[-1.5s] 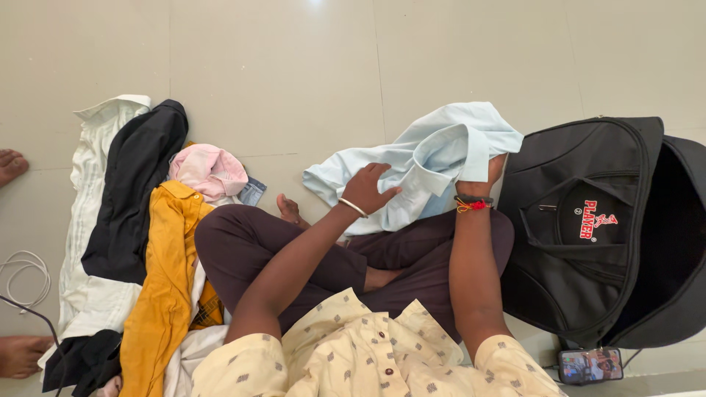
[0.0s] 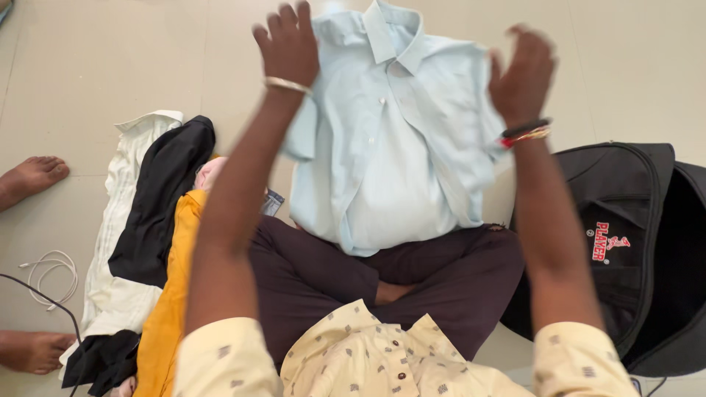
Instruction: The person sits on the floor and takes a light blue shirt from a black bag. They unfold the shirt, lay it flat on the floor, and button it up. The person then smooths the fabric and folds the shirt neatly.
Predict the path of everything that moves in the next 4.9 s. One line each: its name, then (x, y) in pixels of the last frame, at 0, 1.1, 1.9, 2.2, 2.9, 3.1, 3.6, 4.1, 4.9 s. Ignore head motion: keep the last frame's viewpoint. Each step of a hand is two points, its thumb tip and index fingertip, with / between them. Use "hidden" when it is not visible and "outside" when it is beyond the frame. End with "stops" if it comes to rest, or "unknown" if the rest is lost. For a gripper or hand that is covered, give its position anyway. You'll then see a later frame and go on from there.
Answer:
light blue short-sleeved shirt: (388, 138) (372, 147) (370, 139) (367, 146) (367, 169) (371, 179) stops
left hand: (312, 36)/(300, 5) (342, 198)/(343, 184) (357, 192)/(359, 157) (346, 193)/(349, 179) (346, 214)/(338, 200) (345, 230)/(338, 224) (349, 192)/(351, 161) (351, 199)/(335, 151) (363, 171)/(362, 159)
right hand: (496, 57)/(512, 40) (421, 169)/(468, 122) (428, 171)/(449, 142) (423, 198)/(429, 191) (413, 195)/(409, 190) (408, 219)/(411, 215) (396, 136)/(491, 112) (389, 128)/(474, 78) (373, 164)/(378, 153)

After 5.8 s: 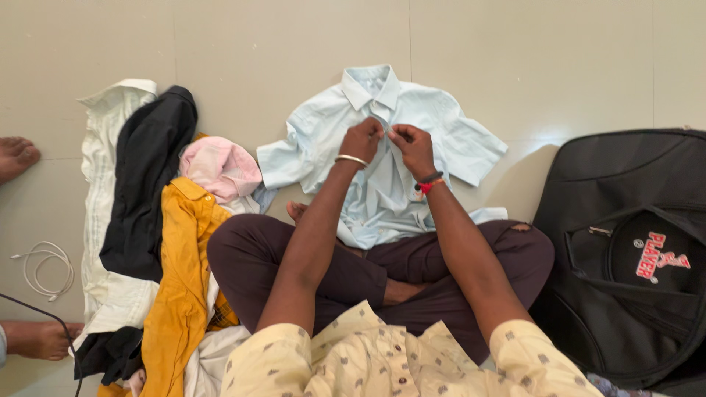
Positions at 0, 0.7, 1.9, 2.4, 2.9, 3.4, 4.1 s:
left hand: (381, 131)/(378, 130) (379, 137)/(379, 138) (374, 137)/(371, 137) (375, 140)/(372, 137) (378, 142)/(378, 134) (379, 143)/(379, 138) (384, 151)/(371, 150)
right hand: (390, 134)/(390, 130) (385, 140)/(387, 136) (380, 143)/(383, 140) (380, 145)/(380, 140) (472, 107)/(519, 16) (444, 115)/(467, 48) (391, 151)/(392, 150)

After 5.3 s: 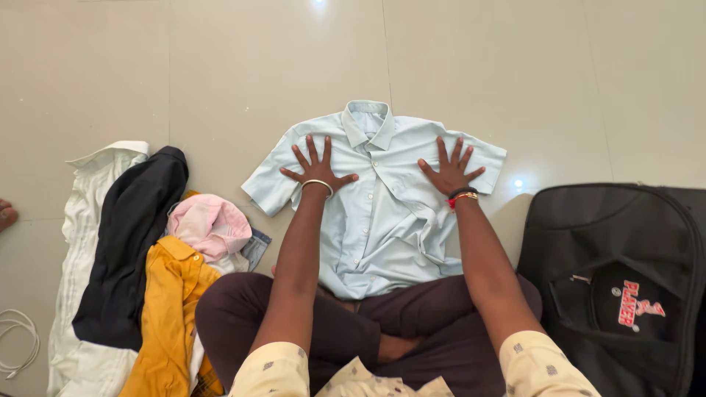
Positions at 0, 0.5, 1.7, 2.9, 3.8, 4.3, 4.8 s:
left hand: (358, 180)/(326, 137) (379, 184)/(364, 170) (375, 200)/(378, 193) (374, 203)/(376, 196) stops
right hand: (417, 164)/(441, 138) (381, 184)/(389, 175) (382, 202)/(383, 197) (377, 206)/(379, 203) (380, 206)/(382, 205) (380, 208)/(383, 206) (381, 205)/(384, 200)

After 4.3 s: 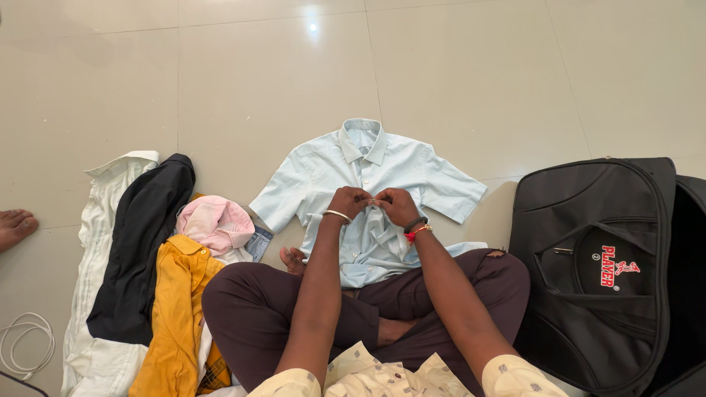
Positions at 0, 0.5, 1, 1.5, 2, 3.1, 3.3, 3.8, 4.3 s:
light blue short-sleeved shirt: (370, 198) (369, 198) (375, 207) (374, 208) (372, 195) (378, 182) (366, 177) (381, 148) (375, 157)
left hand: (371, 203)/(369, 199) (371, 200)/(370, 196) (371, 199)/(373, 185) (364, 169)/(365, 151) (364, 136)/(370, 131) (349, 165)/(346, 150) (360, 158)/(362, 139) (368, 119)/(359, 94) (371, 161)/(368, 155)
right hand: (374, 203)/(376, 201) (374, 199)/(377, 195) (386, 231)/(382, 212) (385, 229)/(385, 227) (375, 231)/(377, 216) (407, 154)/(431, 140) (365, 180)/(373, 171) (370, 183)/(388, 162) (406, 188)/(410, 174)

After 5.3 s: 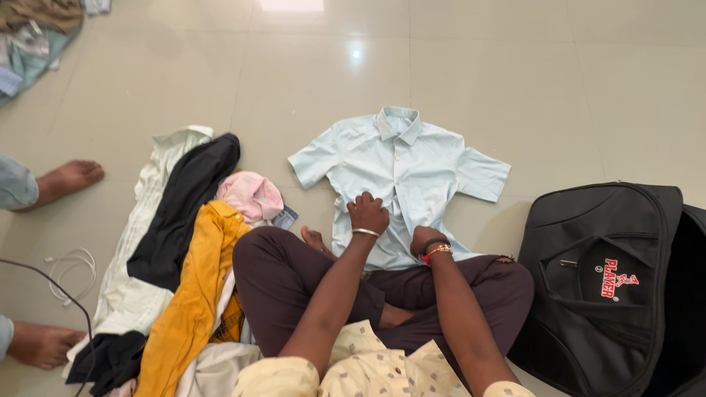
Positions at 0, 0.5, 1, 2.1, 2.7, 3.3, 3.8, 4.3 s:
left hand: (384, 211)/(379, 208) (381, 236)/(382, 232) (392, 223)/(392, 214) (397, 206)/(396, 202) (400, 207)/(401, 202) (400, 206)/(400, 201) (398, 210)/(401, 188) (398, 215)/(401, 206)
right hand: (418, 249)/(419, 244) (420, 255)/(420, 247) (399, 227)/(411, 217) (403, 207)/(404, 203) (407, 203)/(407, 199) (404, 206)/(406, 200) (402, 209)/(405, 203) (400, 216)/(399, 212)

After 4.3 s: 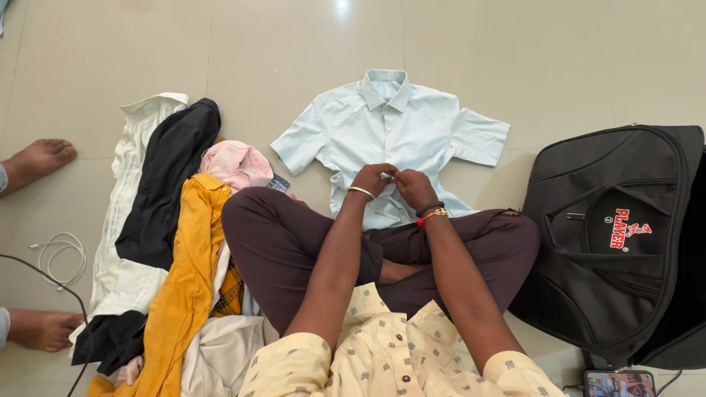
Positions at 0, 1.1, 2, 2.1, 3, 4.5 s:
light blue short-sleeved shirt: (389, 149) (394, 149) (395, 154) (391, 154) (391, 143) (396, 128)
left hand: (394, 180)/(396, 171) (396, 180)/(398, 176) (386, 126)/(389, 109) (384, 118)/(387, 99) (390, 84)/(391, 82) (389, 202)/(376, 198)
right hand: (396, 181)/(395, 177) (400, 180)/(400, 177) (405, 189)/(405, 191) (398, 194)/(399, 194) (381, 199)/(390, 196) (404, 172)/(410, 162)

